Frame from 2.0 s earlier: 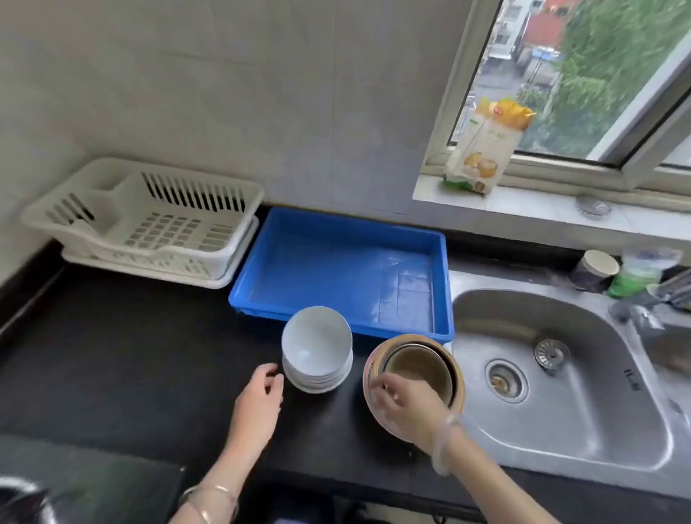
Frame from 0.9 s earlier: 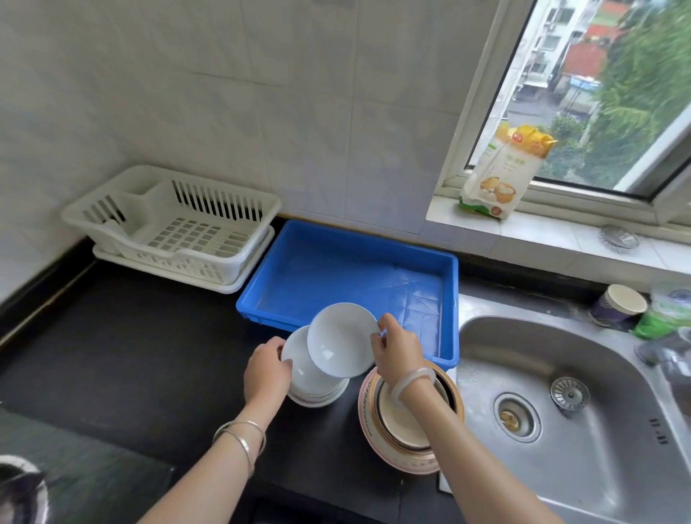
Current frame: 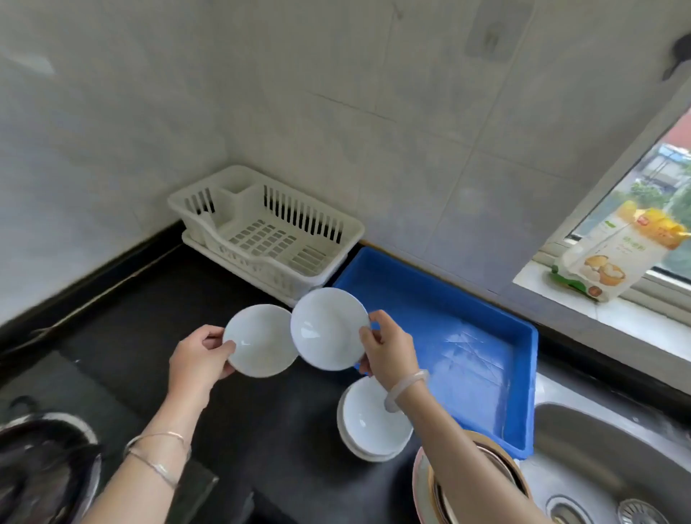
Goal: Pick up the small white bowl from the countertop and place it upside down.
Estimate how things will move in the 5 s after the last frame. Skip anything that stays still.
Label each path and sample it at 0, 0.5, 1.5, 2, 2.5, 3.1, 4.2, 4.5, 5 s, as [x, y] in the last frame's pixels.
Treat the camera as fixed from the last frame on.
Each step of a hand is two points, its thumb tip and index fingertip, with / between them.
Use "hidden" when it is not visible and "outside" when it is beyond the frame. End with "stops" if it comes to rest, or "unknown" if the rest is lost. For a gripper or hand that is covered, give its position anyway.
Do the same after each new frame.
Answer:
small white bowl: [329, 328] [211, 292] [183, 280] [169, 262] [162, 256] stops
small white bowl: [260, 340] [146, 328] [122, 306] [115, 293] stops
small white bowl: [377, 416] hidden hidden hidden hidden hidden [379, 413] [403, 406] [420, 403]
left hand: [230, 343]/[231, 331] [119, 343]/[109, 337] [108, 322]/[95, 320] [110, 307]/[94, 307] [110, 305]/[94, 307] [162, 320]/[163, 312] [340, 398]/[346, 384] [351, 398]/[352, 386] [352, 385]/[355, 375]
right hand: [365, 328]/[360, 325] [239, 294]/[238, 288] [199, 287]/[209, 282] [184, 272]/[195, 269] [175, 268]/[189, 264] [208, 281]/[203, 285] [414, 399]/[416, 402] [436, 404]/[438, 405] [454, 400]/[452, 395]

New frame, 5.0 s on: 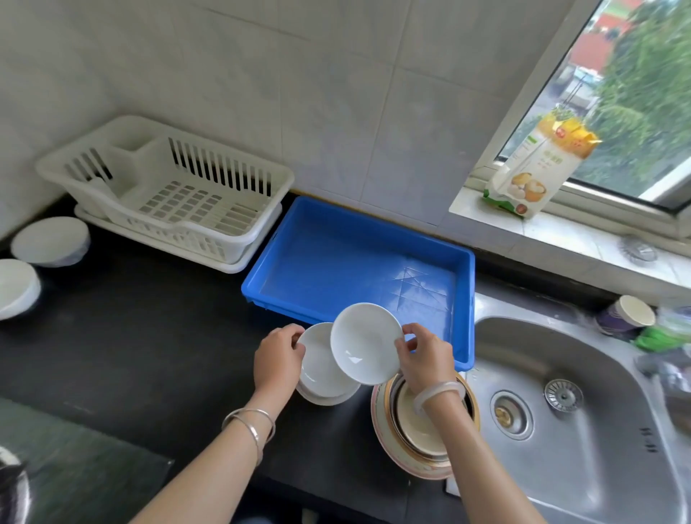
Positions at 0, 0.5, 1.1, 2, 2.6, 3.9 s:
small white bowl: [367, 342] [303, 304] [160, 285] [123, 276] [105, 262] [101, 262]
small white bowl: [325, 361] [245, 328] [90, 338] [57, 325] [52, 315] [50, 316]
left hand: [300, 339]/[303, 329] [208, 331]/[211, 318] [55, 361]/[47, 353] [33, 351]/[24, 349] [34, 340]/[25, 339] [256, 335]/[262, 329]
right hand: [400, 333]/[398, 329] [340, 298]/[338, 297] [196, 281]/[198, 275] [153, 284]/[163, 267] [128, 275]/[144, 259] [338, 323]/[332, 325]

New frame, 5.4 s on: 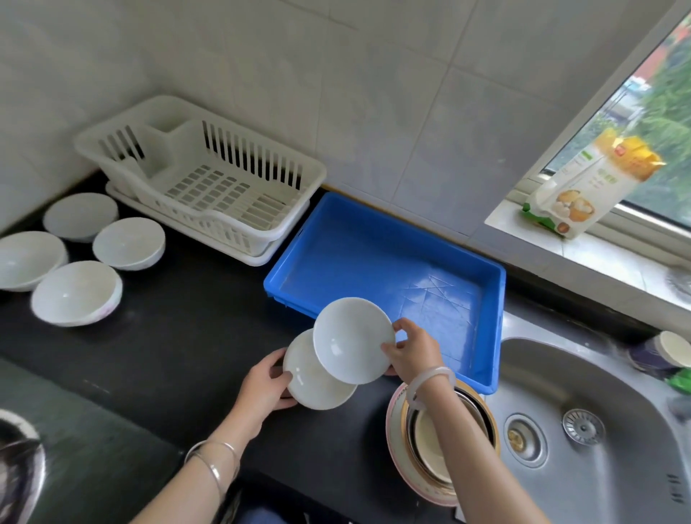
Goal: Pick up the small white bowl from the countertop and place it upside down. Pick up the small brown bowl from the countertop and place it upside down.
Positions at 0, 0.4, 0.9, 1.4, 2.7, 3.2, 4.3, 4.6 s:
small white bowl: [353, 340] [277, 315] [208, 292] [201, 287] [182, 272] stops
wider white bowl: [317, 373] [214, 343] [137, 340] [140, 337] [134, 328] stops
small brown bowl: [446, 441] [446, 441] [446, 441] [446, 441] [446, 441] [446, 441] [465, 444] [471, 442]
left hand: [290, 373]/[288, 346] [179, 363]/[166, 342] [99, 370]/[86, 355] [105, 364]/[90, 351] [216, 375]/[220, 365] [419, 405]/[419, 398] [419, 412]/[427, 409] [421, 414]/[427, 410]
right hand: [388, 345]/[386, 335] [310, 316]/[310, 303] [237, 295]/[241, 284] [227, 295]/[237, 284] [289, 314]/[278, 316] [478, 401]/[472, 396] [495, 408]/[492, 409] [500, 411]/[499, 411]

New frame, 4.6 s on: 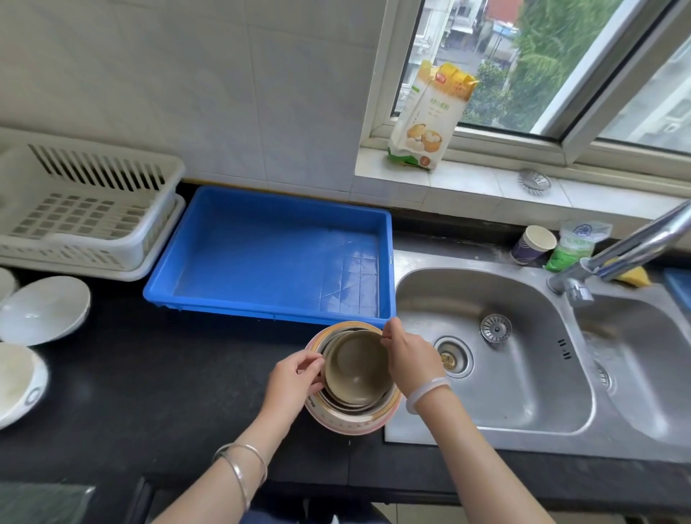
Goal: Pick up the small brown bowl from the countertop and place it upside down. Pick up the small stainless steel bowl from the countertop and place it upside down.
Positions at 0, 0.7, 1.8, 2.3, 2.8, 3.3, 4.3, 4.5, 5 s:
small brown bowl: [360, 367] [345, 326] [117, 333] [114, 329] [108, 333] stops
small brown bowl: hidden [310, 346] [72, 407] stops
small stainless steel bowl: hidden [351, 382] hidden hidden hidden hidden [350, 371] [350, 375] [369, 361]
left hand: [321, 361]/[325, 356] [283, 342]/[286, 343] [41, 442]/[34, 441] [44, 441]/[40, 438] [41, 441]/[40, 439] [34, 441]/[28, 437] [321, 357]/[325, 336] [317, 355]/[320, 340] [322, 352]/[322, 345]
right hand: [386, 333]/[388, 333] [378, 320]/[382, 321] [153, 328]/[151, 323] [145, 331]/[148, 324] [139, 338]/[140, 333] [142, 328]/[142, 327] [377, 348]/[377, 342] [375, 349]/[379, 346] [398, 345]/[408, 349]

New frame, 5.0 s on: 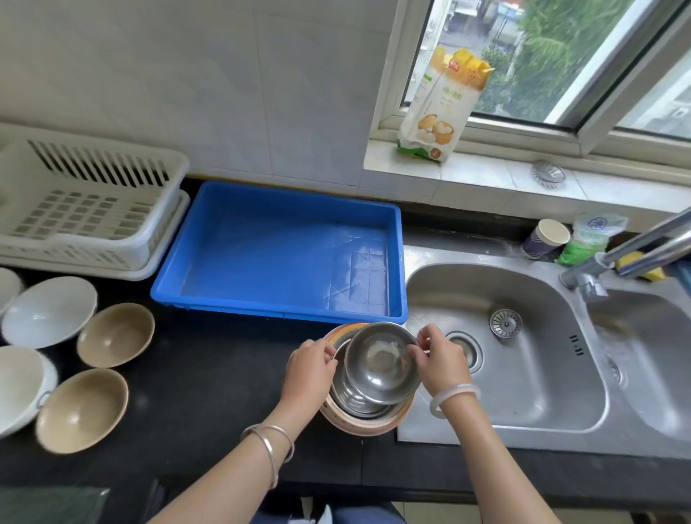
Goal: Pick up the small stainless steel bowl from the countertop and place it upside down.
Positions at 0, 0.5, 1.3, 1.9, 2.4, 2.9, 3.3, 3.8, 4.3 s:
small stainless steel bowl: [382, 362] [392, 345] [240, 331] [194, 344] stops
small stainless steel bowl: [357, 386] [358, 379] [195, 402] [165, 425] [161, 424] stops
small stainless steel bowl: hidden hidden [354, 372] [354, 372] [354, 372] [354, 372] [354, 372] [362, 377] [374, 368]
left hand: [334, 353]/[334, 346] [333, 344]/[333, 349] [150, 422]/[152, 425] [120, 457]/[121, 457] [120, 451]/[118, 445] [111, 450]/[107, 437] [281, 370]/[278, 358] [334, 371]/[327, 358] [334, 373]/[324, 354]
right hand: [411, 346]/[422, 350] [420, 337]/[424, 339] [273, 321]/[270, 319] [225, 340]/[227, 333] [223, 340]/[226, 333] [233, 333]/[228, 332] [369, 345]/[367, 343] [381, 369]/[390, 335] [405, 348]/[400, 345]

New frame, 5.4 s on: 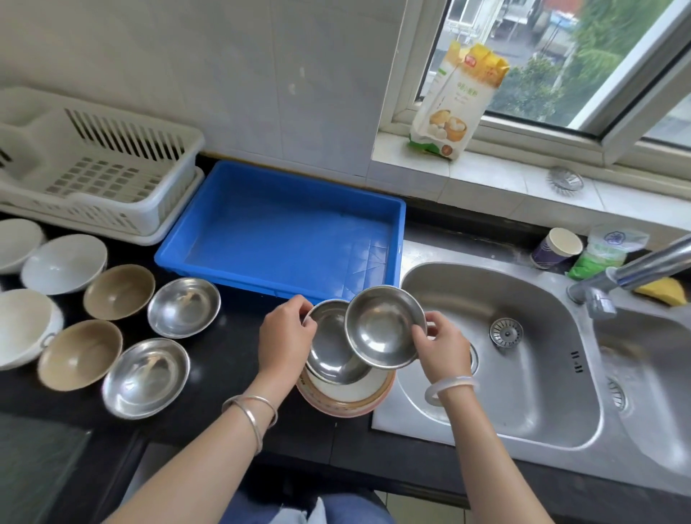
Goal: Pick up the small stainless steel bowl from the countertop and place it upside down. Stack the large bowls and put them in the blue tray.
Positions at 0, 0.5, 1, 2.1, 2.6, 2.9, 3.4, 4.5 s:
small stainless steel bowl: [385, 326] [284, 307] [252, 319] [242, 325] stops
small stainless steel bowl: [335, 342] [240, 373] [224, 399] stops
large orange-rimmed bowl: [348, 372] [348, 372] [348, 372] [348, 372] [341, 358] [345, 357] [333, 361] [431, 414]
left hand: [307, 317]/[312, 317] [201, 368]/[202, 361] [180, 398]/[186, 386] [175, 397]/[185, 372] [241, 351]/[247, 337] [304, 351]/[300, 359] [289, 348]/[284, 366] [392, 383]/[394, 382]
right hand: [416, 327]/[410, 324] [313, 309]/[310, 303] [285, 317]/[278, 312] [262, 314]/[264, 312] [359, 334]/[360, 313] [384, 366]/[387, 349] [378, 370]/[376, 364] [475, 449]/[468, 433]

